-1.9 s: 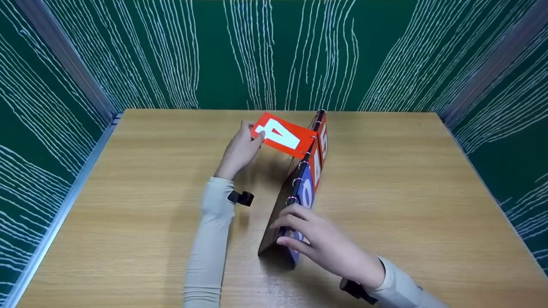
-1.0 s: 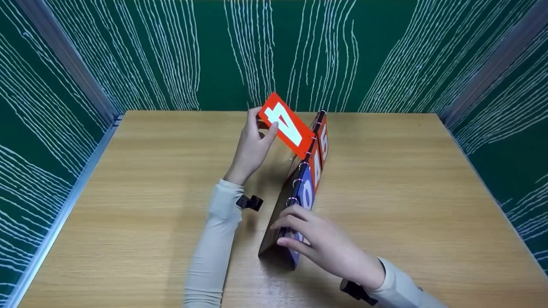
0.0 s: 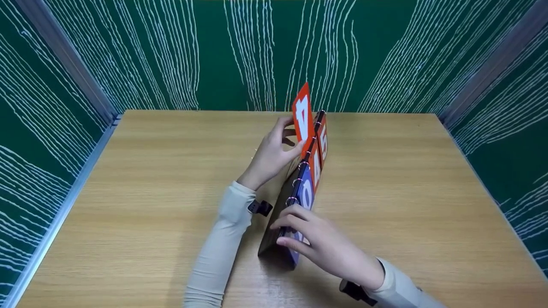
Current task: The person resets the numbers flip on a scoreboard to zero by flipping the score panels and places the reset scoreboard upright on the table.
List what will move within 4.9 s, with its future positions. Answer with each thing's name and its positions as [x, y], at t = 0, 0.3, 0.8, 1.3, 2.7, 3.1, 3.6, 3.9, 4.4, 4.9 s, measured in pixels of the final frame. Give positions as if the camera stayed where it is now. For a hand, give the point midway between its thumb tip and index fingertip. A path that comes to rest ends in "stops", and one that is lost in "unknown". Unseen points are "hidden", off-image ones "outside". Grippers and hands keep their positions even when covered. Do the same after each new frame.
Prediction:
red number card printed 4 and 6: [302, 118] [313, 115] [341, 138] [344, 151] [316, 168] stops
left hand: [314, 128] [320, 135] [327, 149] [327, 153] [323, 145] [322, 143] [312, 137] [306, 149] [308, 164] [305, 165]

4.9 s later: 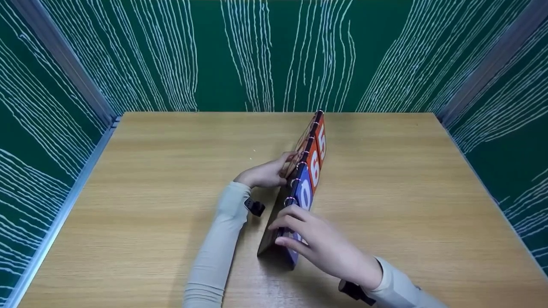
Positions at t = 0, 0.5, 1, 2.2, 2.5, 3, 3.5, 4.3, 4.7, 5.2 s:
left hand: [304, 165] [304, 165] [302, 166] [297, 162] [295, 162] [294, 166] [293, 168] [290, 167] [290, 165] [285, 150]

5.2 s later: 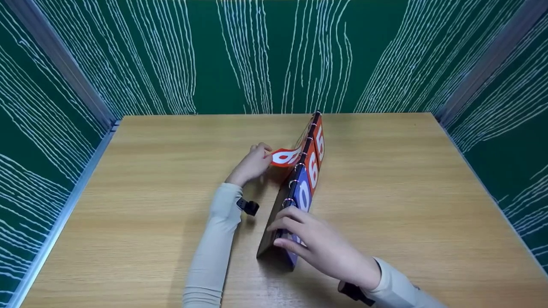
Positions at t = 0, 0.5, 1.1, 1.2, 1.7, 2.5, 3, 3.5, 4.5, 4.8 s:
red number card printed 6 and 7: [288, 157] [284, 152] [279, 142] [278, 140] [277, 132] [286, 122] [295, 119] [307, 117] [338, 142] [340, 155]
left hand: [283, 151] [281, 141] [272, 127] [270, 125] [265, 117] [288, 116] [305, 125] [315, 133] [323, 147] [324, 149]

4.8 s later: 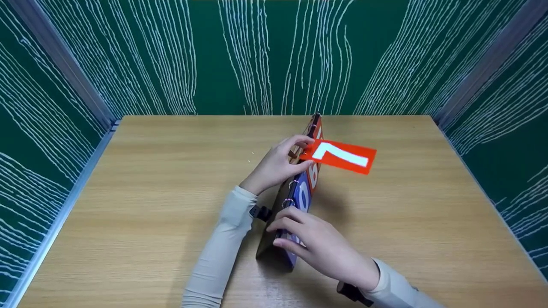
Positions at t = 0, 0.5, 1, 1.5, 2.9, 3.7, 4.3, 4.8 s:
red number card printed 6 and 7: [340, 156] [312, 171] stops
left hand: [324, 150] [324, 149] [322, 147] [319, 144] [311, 147] [311, 152] [308, 162] [306, 163]

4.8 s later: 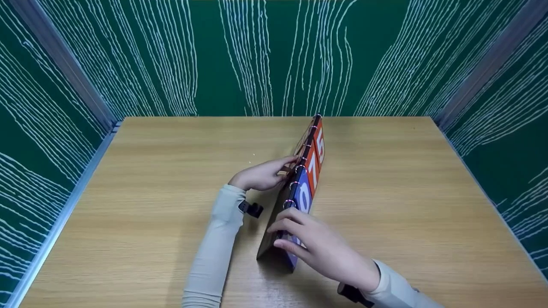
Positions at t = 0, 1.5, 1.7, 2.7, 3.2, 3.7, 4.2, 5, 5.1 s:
red number card printed 7 and 8: hidden hidden hidden [296, 161] [295, 161] [292, 162] [290, 162] [284, 150] [282, 149]
left hand: [306, 164] [304, 166] [303, 166] [303, 166] [302, 164] [300, 167] [293, 164] [277, 149] [276, 147]

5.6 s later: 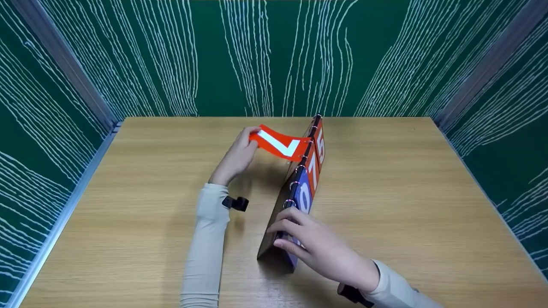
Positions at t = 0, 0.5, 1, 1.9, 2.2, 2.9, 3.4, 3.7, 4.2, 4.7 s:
red number card printed 7 and 8: [280, 144] [279, 132] [283, 128] [292, 123] [296, 122] [313, 119] [340, 146] [313, 172] stops
left hand: [271, 132] [266, 118] [275, 119] [301, 131] [304, 134] [309, 138] [311, 140] [312, 143] stops

